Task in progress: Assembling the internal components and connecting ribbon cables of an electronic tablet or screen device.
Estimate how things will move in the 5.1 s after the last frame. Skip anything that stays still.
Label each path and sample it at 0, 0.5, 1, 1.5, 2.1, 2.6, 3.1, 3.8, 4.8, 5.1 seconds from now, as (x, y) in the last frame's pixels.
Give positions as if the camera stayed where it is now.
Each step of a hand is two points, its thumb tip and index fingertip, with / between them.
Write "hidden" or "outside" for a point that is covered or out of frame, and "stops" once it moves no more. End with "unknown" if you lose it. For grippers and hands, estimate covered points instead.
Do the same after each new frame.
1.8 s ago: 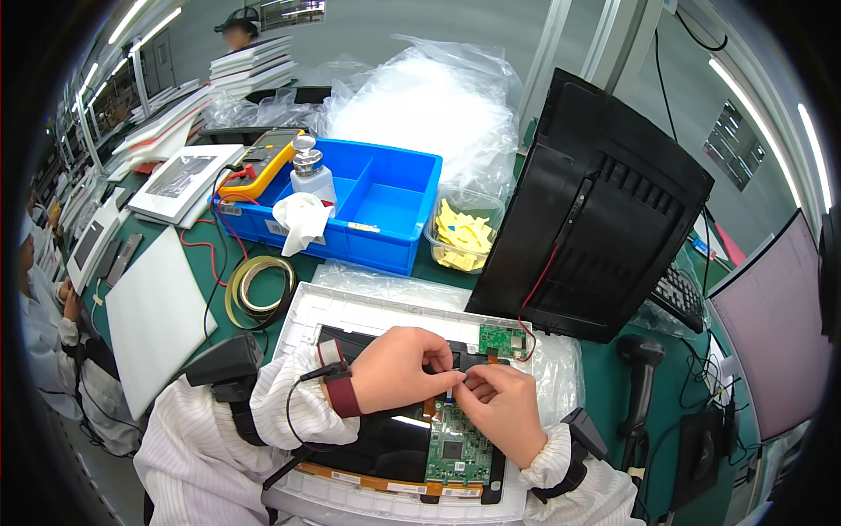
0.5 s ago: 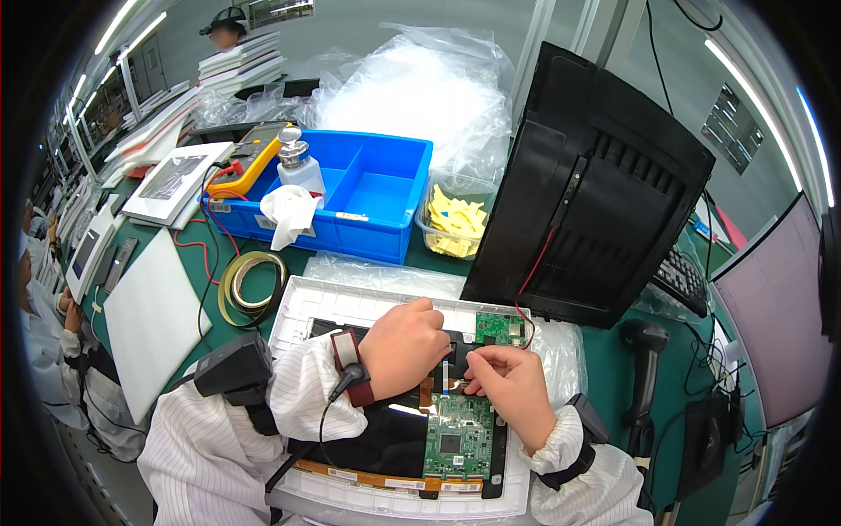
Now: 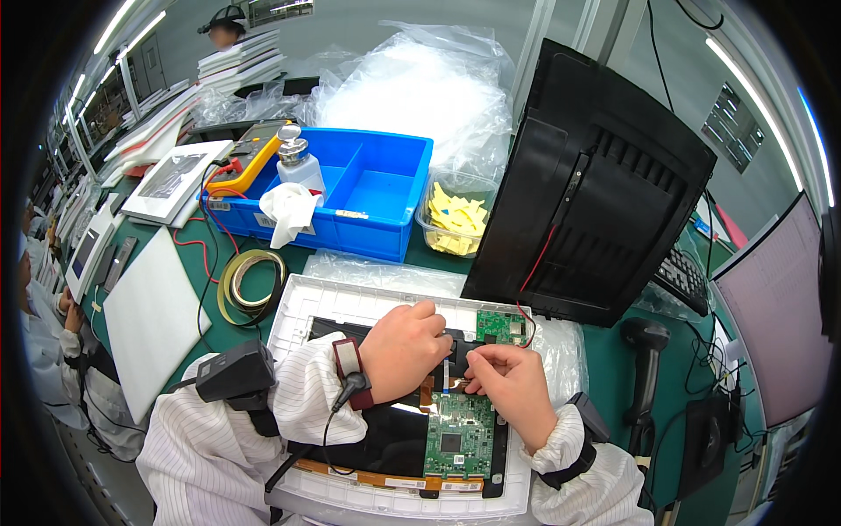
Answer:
black tape roll with yellow backing: (251, 285) (251, 285) (251, 285) (251, 285) (251, 285) (251, 285) (251, 285) (265, 282) (234, 302) (236, 298)
left hand: (436, 357)/(440, 345) (420, 362)/(444, 349) (414, 370)/(443, 356) (419, 374)/(436, 362) (416, 353)/(421, 352) (288, 268)/(315, 257) (206, 285)/(204, 285) (234, 283)/(231, 280) (443, 406)/(435, 380) (438, 403)/(438, 390)
right hand: (468, 358)/(465, 363) (471, 362)/(468, 361) (480, 368)/(469, 351) (467, 379)/(452, 354) (467, 377)/(451, 351) (474, 383)/(451, 360) (482, 365)/(467, 345) (479, 360)/(469, 347) (478, 393)/(469, 382) (466, 397)/(466, 388)

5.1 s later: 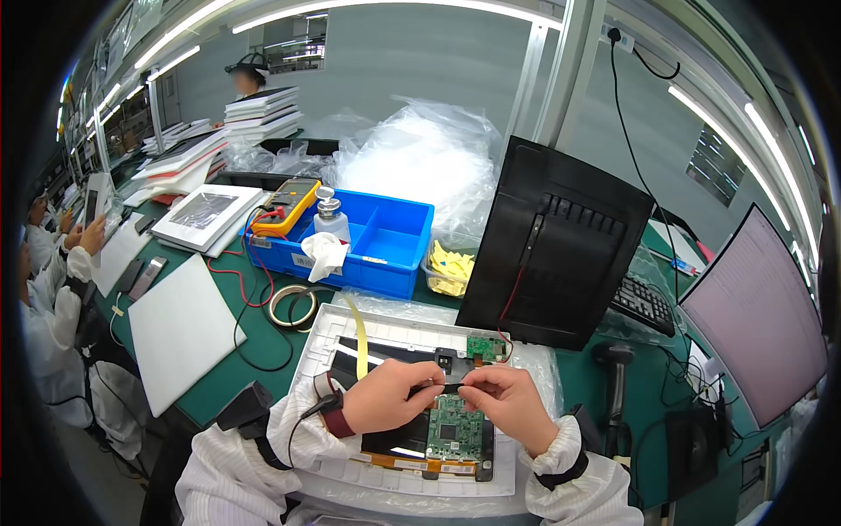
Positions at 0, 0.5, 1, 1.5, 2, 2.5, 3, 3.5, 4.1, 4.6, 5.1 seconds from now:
small black tape piece: hidden hidden hidden hidden hidden (457, 405) (448, 412) (446, 414) (443, 401) (453, 392) (484, 351)
yellow tape backing scrap: hidden hidden hidden hidden hidden hidden hidden hidden (442, 398) (442, 392) (448, 256)
left hand: (439, 394)/(439, 386) (443, 402)/(442, 400) (444, 401)/(441, 401) (442, 408)/(439, 408) (441, 396)/(438, 414) (433, 403)/(432, 391) (438, 420)/(441, 416) (436, 420)/(441, 419) (432, 413)/(433, 407) (429, 397)/(430, 391) (440, 257)/(438, 259)
right hand: (460, 392)/(461, 386) (455, 403)/(453, 397) (453, 400)/(452, 397) (451, 412)/(453, 404) (465, 406)/(457, 408) (462, 406)/(455, 401) (453, 411)/(447, 408) (451, 412)/(445, 409) (447, 413)/(447, 403) (458, 400)/(456, 395) (489, 355)/(481, 358)

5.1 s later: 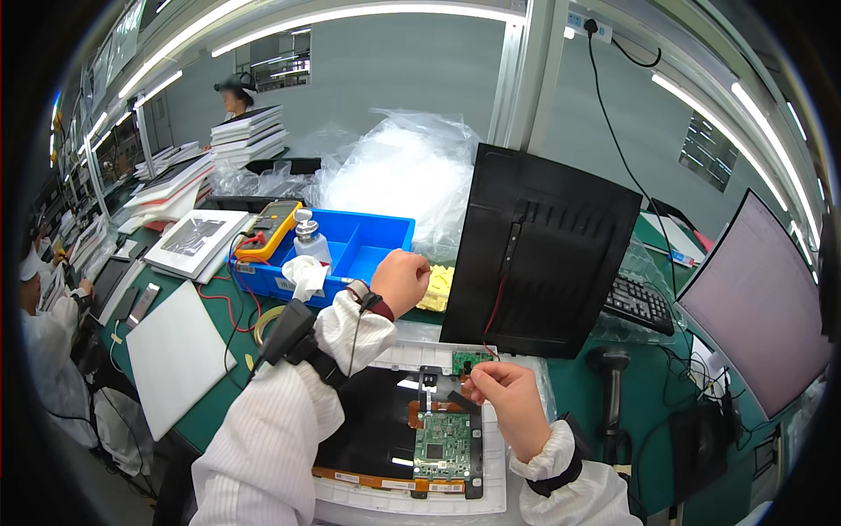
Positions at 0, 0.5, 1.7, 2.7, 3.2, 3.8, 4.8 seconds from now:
small black tape piece: (468, 368) (471, 370) (416, 441) (427, 410) stops
left hand: (424, 273)/(422, 275) (437, 337)/(441, 325) (395, 456)/(403, 448) (408, 427)/(423, 419) (410, 426)/(422, 422) (412, 428)/(425, 419) (321, 348)/(331, 342)
right hand: (473, 372)/(466, 375) (480, 374)/(473, 380) (431, 439)/(429, 434) (438, 413)/(445, 412) (439, 413)/(446, 413) (448, 407)/(456, 406) (456, 427)/(444, 423)

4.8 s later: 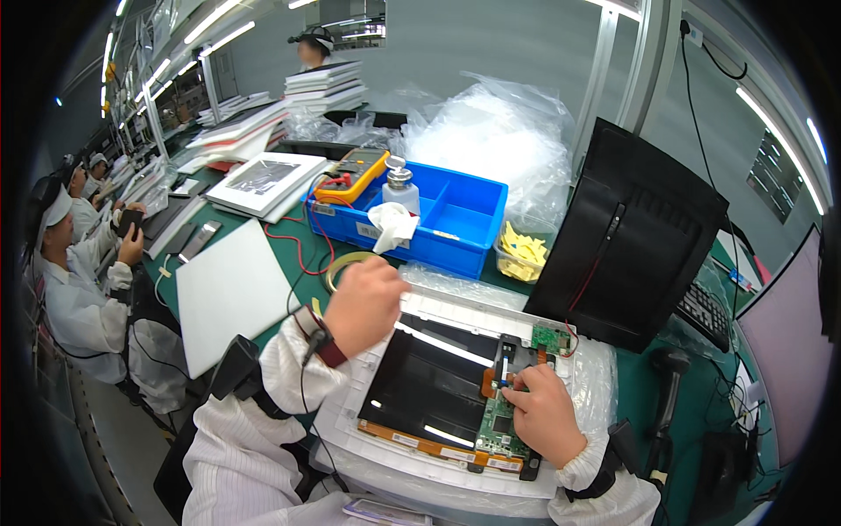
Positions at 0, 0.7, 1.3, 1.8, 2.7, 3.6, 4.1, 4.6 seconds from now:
black tape roll with yellow backing: (344, 268) (348, 276) (356, 282) (356, 284) (362, 287) (355, 276) stops
small black tape piece: hidden hidden hidden hidden hidden (526, 391) (508, 400) (504, 402)
left hand: (392, 301)/(404, 296) (348, 306)/(349, 304) (447, 418)/(450, 418) (481, 413)/(470, 411) (495, 411)/(486, 409) (496, 388)/(495, 377) (499, 413)/(500, 407) (497, 406)/(498, 406)
right hand: (517, 402)/(507, 396) (524, 385)/(515, 378) (502, 400)/(493, 397) (487, 413)/(489, 404) (505, 408)/(505, 409) (530, 388)/(517, 382) (510, 402)/(510, 383) (506, 414)/(512, 403)

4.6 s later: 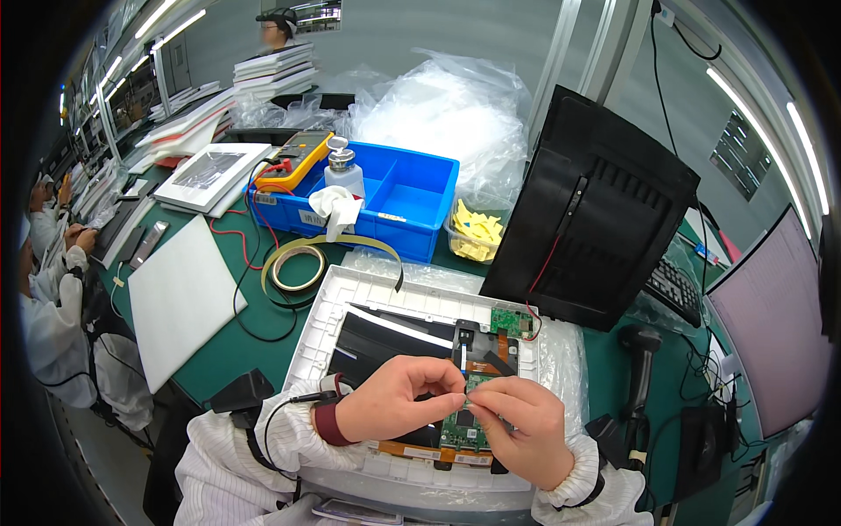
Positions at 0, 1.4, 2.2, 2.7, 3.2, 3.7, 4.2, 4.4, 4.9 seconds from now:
small black tape piece: (468, 397) (469, 393) (468, 393) (469, 390) (468, 390) (470, 389) (497, 355) (516, 332) (519, 330)
yellow tape backing scrap: hidden hidden hidden hidden hidden (470, 387) (464, 314) (465, 239) hidden
left hand: (461, 403)/(462, 402) (458, 403)/(457, 396) (458, 403)/(455, 396) (456, 401)/(458, 394) (459, 398)/(460, 391) (458, 400)/(459, 386) (446, 321)/(447, 322) (454, 239)/(450, 241) (478, 238)/(478, 231)
right hand: (472, 410)/(477, 399) (475, 402)/(476, 393) (474, 402)/(477, 394) (474, 401)/(474, 392) (473, 402)/(474, 392) (475, 398)/(477, 390) (507, 365)/(500, 362) (529, 342)/(519, 341) (533, 335)/(523, 336)

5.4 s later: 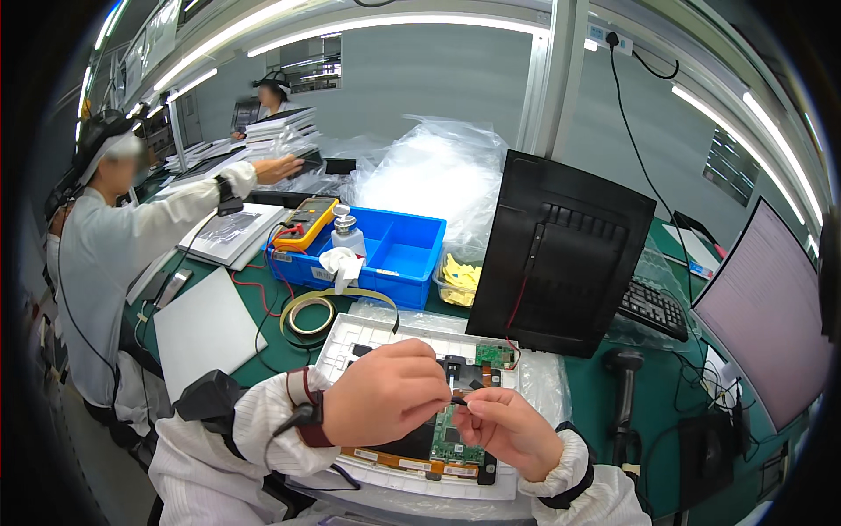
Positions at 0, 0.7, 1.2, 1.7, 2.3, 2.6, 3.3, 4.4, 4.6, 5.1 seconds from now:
right hand: (475, 401)/(462, 406) (471, 409)/(476, 402) (456, 408)/(463, 405) (454, 410)/(462, 406) (454, 408)/(463, 405) (452, 408)/(460, 407) (453, 407)/(460, 406) (472, 430)/(454, 417) (471, 429)/(452, 419) (487, 412)/(473, 407)

